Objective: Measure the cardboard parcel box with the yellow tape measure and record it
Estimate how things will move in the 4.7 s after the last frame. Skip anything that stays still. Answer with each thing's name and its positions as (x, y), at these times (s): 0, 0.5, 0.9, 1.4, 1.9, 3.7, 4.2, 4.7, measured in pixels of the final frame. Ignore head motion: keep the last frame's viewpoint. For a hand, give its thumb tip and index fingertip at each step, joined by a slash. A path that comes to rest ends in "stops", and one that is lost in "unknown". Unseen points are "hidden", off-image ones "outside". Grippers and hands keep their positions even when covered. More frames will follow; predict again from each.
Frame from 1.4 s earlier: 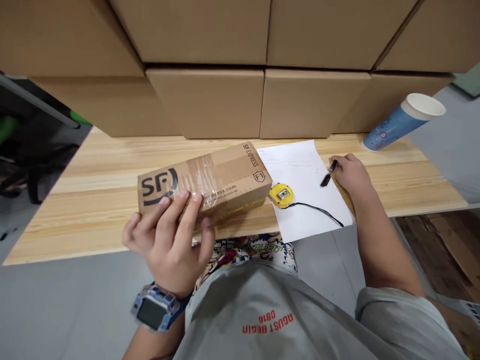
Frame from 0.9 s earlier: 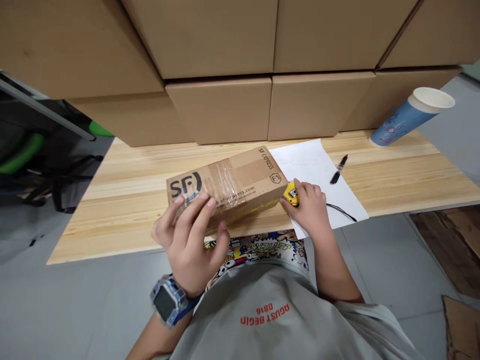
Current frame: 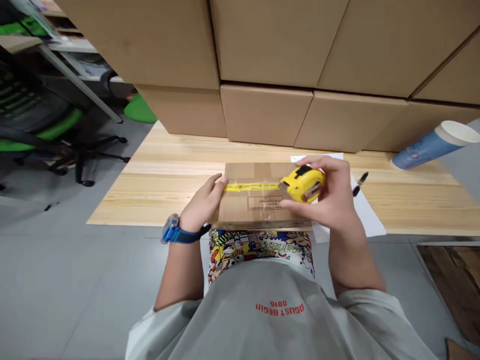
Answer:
yellow tape measure: (304, 184) (212, 171) (219, 168) (291, 168) (314, 164) (270, 151) (285, 138) (308, 120)
left hand: (225, 175)/(228, 176) (235, 199)/(214, 162) (233, 200)/(224, 164) (229, 197)/(220, 169) (230, 197)/(222, 169) (239, 200)/(231, 168) (250, 212)/(253, 188) (245, 182)/(242, 168)
right hand: (281, 202)/(307, 168) (226, 178)/(216, 167) (237, 174)/(225, 169) (297, 180)/(286, 166) (311, 174)/(304, 156) (265, 152)/(266, 138) unknown

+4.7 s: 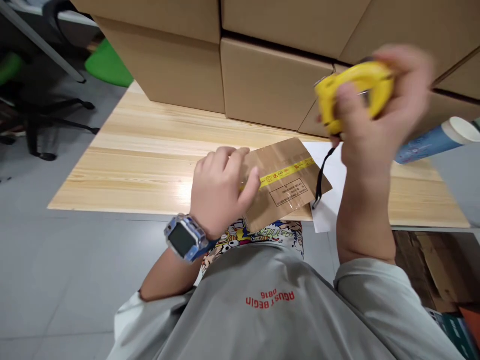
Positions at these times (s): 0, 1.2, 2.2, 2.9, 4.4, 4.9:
SF Express cardboard parcel box: (282, 184) (275, 180) (269, 187) (269, 183) (280, 171) (275, 177)
yellow tape measure: (355, 95) (329, 219) (274, 141) (317, 129) (343, 158) (351, 157)
left hand: (255, 169)/(249, 151) (266, 171)/(266, 150) (251, 183)/(226, 150) (258, 206)/(215, 154) (231, 166)/(235, 140) (229, 166)/(237, 139)
right hand: (318, 102)/(317, 87) (316, 215)/(325, 209) (270, 144)/(267, 125) (327, 125)/(307, 109) (333, 174)/(330, 144) (342, 173)/(338, 143)

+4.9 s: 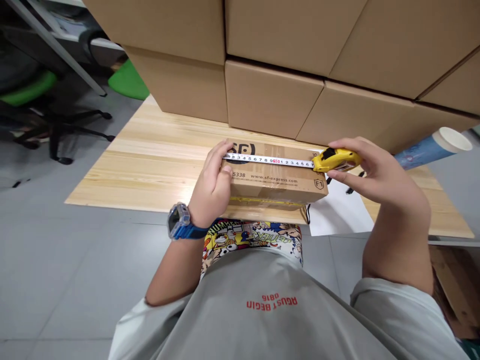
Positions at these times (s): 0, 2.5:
SF Express cardboard parcel box: (271, 180) (252, 176)
black pen: (355, 182) (403, 168)
right hand: (330, 175)/(325, 148) (375, 162)/(374, 168)

